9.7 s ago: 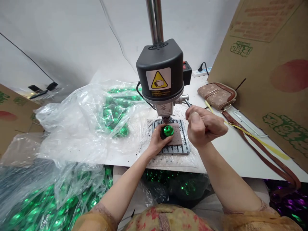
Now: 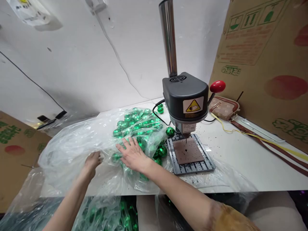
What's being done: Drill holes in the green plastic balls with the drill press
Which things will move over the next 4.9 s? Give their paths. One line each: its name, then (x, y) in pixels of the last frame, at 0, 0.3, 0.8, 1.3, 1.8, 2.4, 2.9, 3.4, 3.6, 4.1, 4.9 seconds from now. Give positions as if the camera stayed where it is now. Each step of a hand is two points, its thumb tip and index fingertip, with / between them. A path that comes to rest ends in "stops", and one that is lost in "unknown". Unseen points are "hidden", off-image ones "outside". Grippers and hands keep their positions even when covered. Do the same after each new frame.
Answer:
drill press lever with red knob: (218, 87) (218, 87) (218, 87) (218, 87) (218, 87) (216, 85) (215, 83) (215, 84) (215, 83) (220, 88) (240, 125)
shiny green plastic ball: (162, 151) (162, 151) (162, 151) (162, 151) (179, 150) (178, 147) (181, 144) (184, 146) (186, 146) stops
left hand: (99, 152)/(99, 152) (149, 163)/(157, 160) (156, 164)/(153, 148) (156, 157)/(156, 147) (174, 146)/(174, 141) (180, 145)/(174, 138) (185, 147)/(179, 137) (190, 151)/(183, 139) (191, 151)/(185, 140) stops
right hand: (122, 156)/(118, 145) (141, 195)/(138, 195) (159, 214)/(151, 210) (187, 171)/(181, 170) (256, 97)/(259, 89) unknown

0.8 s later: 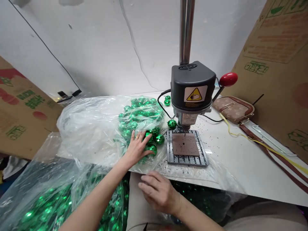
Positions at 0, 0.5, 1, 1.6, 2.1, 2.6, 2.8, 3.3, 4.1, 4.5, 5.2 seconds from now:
drill press lever with red knob: (229, 80) (229, 80) (229, 80) (228, 77) (227, 76) (227, 77) (227, 76) (229, 82) (240, 122) (240, 130) (244, 110)
shiny green plastic ball: (160, 139) (160, 139) (174, 140) (175, 138) (179, 136) (182, 139) (183, 139) stops
left hand: (152, 149)/(152, 135) (152, 143)/(154, 135) (171, 135)/(172, 131) (177, 136)/(173, 129) (182, 140)/(179, 129) (186, 143)/(181, 132) (187, 144)/(183, 133) stops
right hand: (146, 188)/(139, 183) (177, 159)/(172, 156) (266, 94)/(271, 85) unknown

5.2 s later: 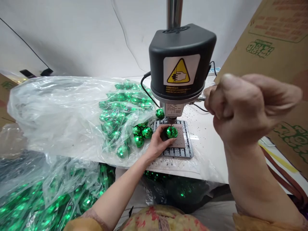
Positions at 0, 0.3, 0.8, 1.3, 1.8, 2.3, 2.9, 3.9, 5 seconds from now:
drill press lever with red knob: (245, 103) (249, 89) (245, 90) (245, 89) (257, 88) (258, 86) (257, 86) (241, 117) (225, 132)
shiny green plastic ball: (172, 133) (168, 139) (175, 193) hidden hidden hidden hidden hidden hidden
shiny green plastic ball: (147, 133) (147, 133) (147, 133) (147, 133) (163, 132) (166, 129) (169, 130) (171, 132) (171, 132)
left hand: (175, 139)/(170, 126) (174, 144)/(166, 133) (173, 200)/(181, 198) (148, 143)/(156, 134) (163, 131)/(159, 125) (167, 129)/(160, 124) (171, 134)/(167, 125) (173, 138)/(169, 127) (173, 138)/(169, 127)
right hand: (227, 78)/(241, 116) (227, 61)/(233, 101) (233, 61)/(240, 103) (232, 61)/(242, 103) (231, 60)/(237, 102) (232, 60)/(242, 102) (232, 57)/(242, 102) (224, 98)/(231, 129) (198, 126)/(226, 144)

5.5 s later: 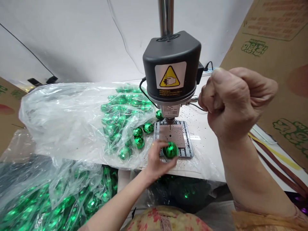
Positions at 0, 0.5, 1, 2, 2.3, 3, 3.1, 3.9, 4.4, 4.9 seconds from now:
drill press lever with red knob: (235, 95) (236, 94) (235, 96) (241, 96) (244, 89) (239, 89) (233, 104) (226, 122) (222, 125) (229, 113)
shiny green plastic ball: (149, 128) (149, 128) (150, 128) (167, 133) (168, 132) (171, 133) stops
left hand: (176, 158)/(170, 147) (165, 174)/(171, 168) (153, 132)/(153, 124) (170, 137)/(168, 127) (172, 137)/(168, 127) (176, 137)/(170, 127) stops
right hand: (211, 75)/(223, 106) (214, 73)/(227, 107) (213, 77)/(223, 109) (217, 77)/(221, 108) (219, 65)/(225, 104) (211, 65)/(223, 101) (210, 83)/(225, 116) (200, 114)/(220, 132) (196, 121)/(220, 136) (204, 101)/(221, 125)

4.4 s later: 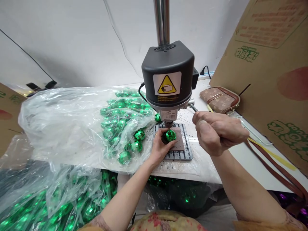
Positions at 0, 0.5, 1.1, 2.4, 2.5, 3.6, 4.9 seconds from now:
drill press lever with red knob: (218, 128) (222, 118) (227, 97) (231, 100) (231, 99) (224, 121) (230, 102)
shiny green plastic ball: (140, 135) (140, 135) (140, 135) (167, 134) (169, 134) (172, 136) (170, 142)
left hand: (176, 140)/(169, 131) (175, 139)/(168, 130) (174, 199)/(179, 192) (166, 134)/(162, 127) (169, 136)/(165, 128) (174, 141)/(169, 129) (174, 146)/(167, 136)
right hand: (193, 124)/(215, 139) (199, 107)/(216, 128) (205, 78)/(220, 108) (208, 80)/(219, 111) (208, 81)/(218, 110) (203, 108)/(217, 130) (204, 84)/(214, 114)

